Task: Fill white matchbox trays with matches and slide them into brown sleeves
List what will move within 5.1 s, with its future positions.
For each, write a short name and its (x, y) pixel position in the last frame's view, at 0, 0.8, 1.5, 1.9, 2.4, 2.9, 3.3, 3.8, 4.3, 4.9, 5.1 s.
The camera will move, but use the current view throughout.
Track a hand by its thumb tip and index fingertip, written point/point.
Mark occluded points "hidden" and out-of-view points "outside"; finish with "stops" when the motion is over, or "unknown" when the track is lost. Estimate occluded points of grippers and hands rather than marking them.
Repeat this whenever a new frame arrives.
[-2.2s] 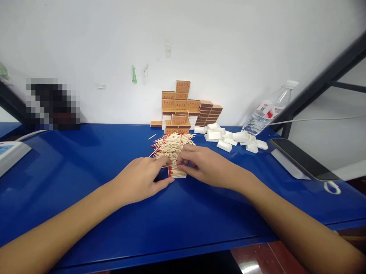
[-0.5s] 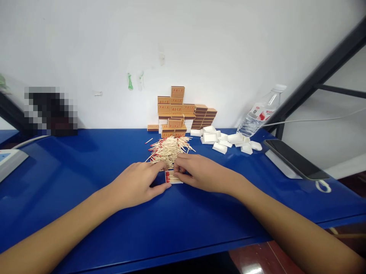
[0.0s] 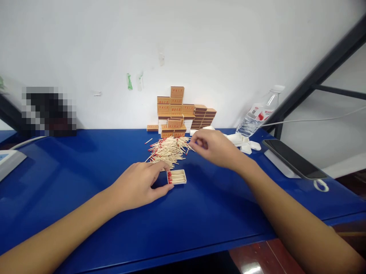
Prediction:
red-tipped match: hidden hidden hidden hidden hidden hidden (189, 147) (191, 148) (175, 164) (173, 171) hidden
right hand: (192, 145)/(194, 149) (195, 146)/(197, 149) (190, 152)/(192, 151) (193, 151)/(196, 153) (176, 173)/(178, 174) (178, 173)/(183, 175) (191, 144)/(194, 147) (193, 148)/(197, 151) (176, 164)/(182, 168) (177, 170)/(183, 174) (178, 164)/(181, 167)

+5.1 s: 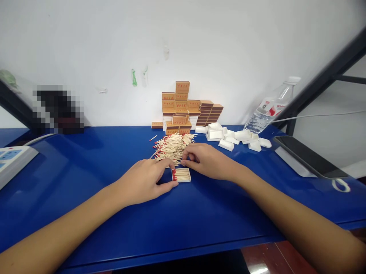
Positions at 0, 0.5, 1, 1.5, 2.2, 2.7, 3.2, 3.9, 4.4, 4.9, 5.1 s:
right hand: (182, 161)/(186, 164) (181, 164)/(185, 167) (187, 157)/(193, 160) (184, 168)/(188, 170) (185, 168)/(187, 171) (186, 167)/(182, 171) (194, 143)/(195, 147) (197, 140)/(201, 145) (188, 172)/(191, 174) (187, 170)/(191, 172) (184, 171)/(188, 173)

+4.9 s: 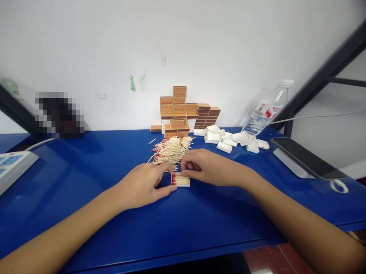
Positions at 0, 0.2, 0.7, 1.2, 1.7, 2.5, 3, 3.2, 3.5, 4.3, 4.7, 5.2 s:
white matchbox tray with matches: (181, 180) (181, 180) (181, 179) (179, 179) (177, 166) (170, 151) (169, 152) (165, 149) (165, 165) (166, 173) (188, 151) (151, 145)
brown matchbox sleeve: (215, 108) (215, 108) (215, 108) (215, 106) (229, 96) (186, 144) (185, 147) (179, 142) (169, 156) (171, 164) (193, 146) (158, 142)
left hand: (175, 187)/(172, 175) (175, 187)/(172, 175) (177, 185)/(178, 170) (177, 188)/(176, 171) (174, 174)/(170, 164) (169, 163)/(165, 150) (167, 162)/(166, 146) (166, 159)/(163, 143) (173, 170)/(169, 143) (177, 179)/(178, 145) (173, 170)/(172, 150) (159, 148)/(159, 136)
right hand: (186, 173)/(189, 175) (183, 174)/(186, 176) (219, 135)/(220, 137) (221, 108)/(225, 114) (231, 97)/(238, 103) (190, 143)/(201, 152) (190, 146)/(196, 152) (188, 148)/(182, 140) (174, 170)/(168, 144) (174, 177)/(172, 157) (191, 151)/(192, 144) (178, 156)/(181, 150)

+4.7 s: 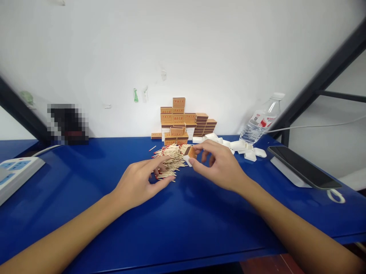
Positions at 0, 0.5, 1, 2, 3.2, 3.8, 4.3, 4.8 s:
white matchbox tray with matches: (186, 159) (152, 153) hidden hidden hidden hidden hidden hidden
brown matchbox sleeve: (190, 155) (158, 150) (135, 136) (146, 136) stops
left hand: (171, 177)/(171, 157) (159, 155)/(159, 145) (139, 140)/(130, 135) (151, 149)/(150, 149) (171, 187)/(168, 168) (179, 190)/(175, 176) (177, 190)/(177, 179) (175, 192)/(176, 180)
right hand: (189, 159)/(190, 152) (177, 164)/(180, 158) (188, 154)/(190, 158) (220, 122)/(220, 127) (181, 169)/(184, 173) (182, 150)/(187, 151) (185, 152)/(188, 152) (188, 153)/(192, 154)

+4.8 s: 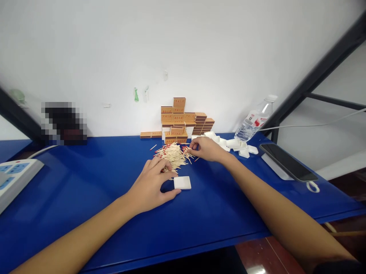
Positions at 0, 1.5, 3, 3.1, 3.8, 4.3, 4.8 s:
bunch of red-tipped matches: (188, 151) (191, 153) (179, 181) stops
right hand: (188, 151)/(192, 152) (192, 154)/(196, 153) (181, 182)/(183, 176) (183, 179)/(187, 175) (186, 189)/(186, 178) (185, 182)/(185, 183) (185, 184)/(187, 183)

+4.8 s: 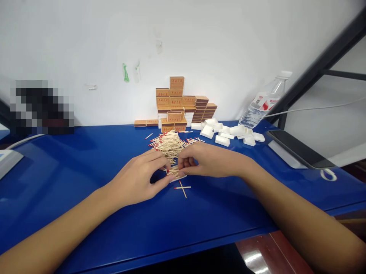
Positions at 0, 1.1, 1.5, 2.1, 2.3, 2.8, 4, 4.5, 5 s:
left hand: (173, 176)/(169, 173) (173, 178)/(173, 174) (171, 177)/(173, 174) (170, 175)/(172, 174) (171, 175)/(174, 174) (177, 179)/(173, 163) (172, 176)/(171, 167) stops
right hand: (183, 174)/(185, 174) (180, 173)/(186, 174) (181, 173)/(185, 173) (178, 161)/(184, 163) (180, 163)/(185, 165) (183, 166)/(190, 165) (180, 167)/(183, 170) (179, 178)/(181, 176) (182, 174)/(183, 178)

